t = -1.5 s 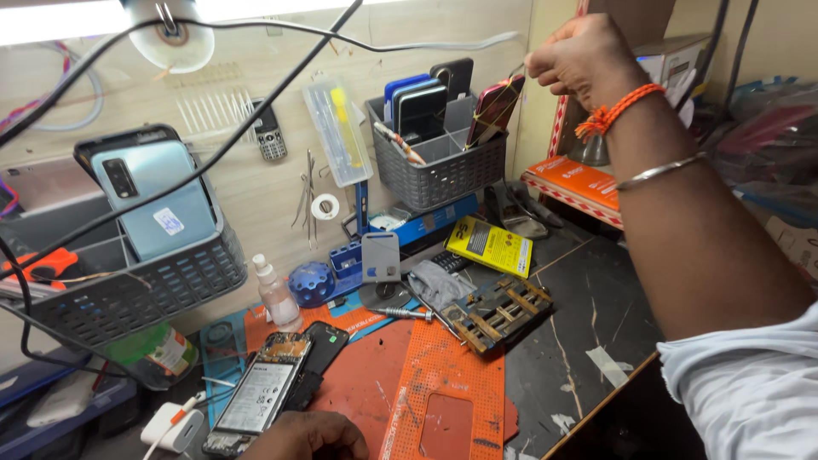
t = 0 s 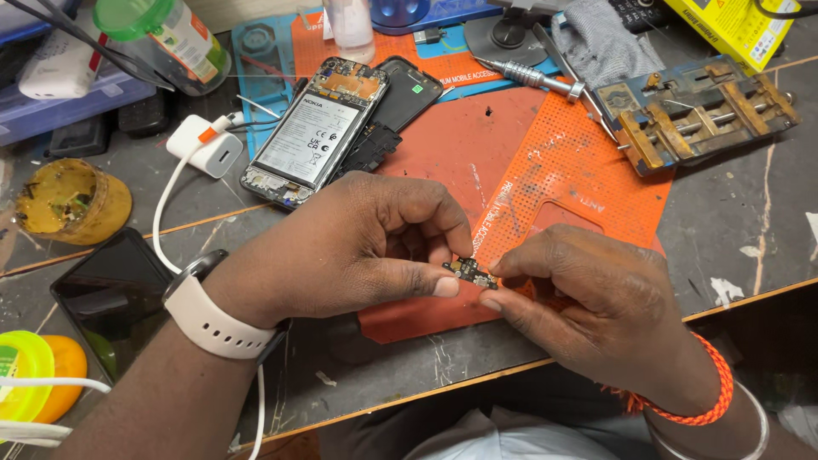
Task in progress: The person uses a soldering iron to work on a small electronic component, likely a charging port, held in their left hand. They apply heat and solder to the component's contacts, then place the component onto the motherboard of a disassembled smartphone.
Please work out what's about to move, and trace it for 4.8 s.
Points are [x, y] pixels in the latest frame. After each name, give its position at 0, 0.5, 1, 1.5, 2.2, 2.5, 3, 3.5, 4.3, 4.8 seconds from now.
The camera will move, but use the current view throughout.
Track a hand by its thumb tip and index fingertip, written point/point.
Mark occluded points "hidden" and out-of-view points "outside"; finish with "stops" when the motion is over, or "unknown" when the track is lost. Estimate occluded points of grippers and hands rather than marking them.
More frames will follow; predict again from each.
small charging port board: [472, 272] [469, 276] [475, 270] [474, 273] [499, 220] [456, 146] [457, 123] [444, 156] [406, 165] [418, 165]
disassembled Nokia smartphone: [314, 133] [314, 133] [314, 133] [314, 133] [322, 134] [333, 142] [373, 103] [312, 100] [293, 109] [302, 110]
orange perforated mat: [575, 192] [575, 192] [575, 192] [575, 192] [552, 248] [548, 271] stops
left hand: [454, 296]/[459, 263] [452, 300]/[453, 266] [453, 274]/[456, 258] [447, 281]/[455, 260] [341, 155]/[266, 135] [341, 152]/[281, 138] [342, 110]/[354, 111] [342, 123]/[349, 87] [343, 133]/[350, 83] [345, 137]/[345, 81]
right hand: [490, 299]/[508, 272] [490, 298]/[503, 274] [492, 294]/[502, 277] [498, 299]/[505, 269] [538, 235]/[538, 212] [487, 147]/[472, 127] [486, 130]/[488, 115] [456, 181]/[454, 169] [455, 194]/[412, 176] [446, 167]/[459, 118]

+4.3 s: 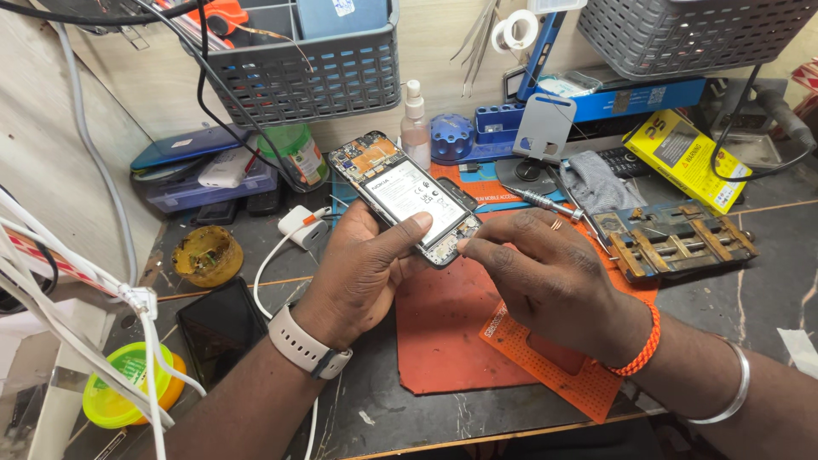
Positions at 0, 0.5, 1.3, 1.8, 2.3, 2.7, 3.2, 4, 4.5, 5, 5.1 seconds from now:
small charging port board: [463, 240] [469, 242] [473, 249] [469, 246] [465, 248] [463, 251] [465, 252] [469, 286] hidden hidden hidden
disassembled Nokia smartphone: [404, 198] [409, 199] [422, 196] [430, 202] [427, 206] [426, 208] [428, 202] [457, 210] [460, 254] [449, 148] [463, 211]
white charging cable with orange tag: [256, 287] [256, 287] [256, 287] [256, 287] [256, 287] [256, 287] [256, 287] [256, 287] [252, 279] [187, 292] [273, 276]
left hand: [424, 216]/[428, 187] [425, 219]/[426, 186] [437, 228]/[427, 181] [450, 249]/[444, 204] [450, 245]/[448, 213] [449, 247]/[451, 221] [447, 252]/[441, 196] [458, 286]/[449, 214] [467, 304]/[471, 253] [467, 272]/[458, 217] [471, 282]/[453, 205]
right hand: [494, 264]/[468, 246] [489, 245]/[500, 214] [497, 246]/[483, 209] [480, 271]/[471, 226] [481, 265]/[477, 241] [491, 272]/[477, 243] [498, 248]/[511, 187] [516, 208]/[533, 182] [336, 228]/[332, 228] [359, 236]/[331, 225] [406, 223]/[398, 220]

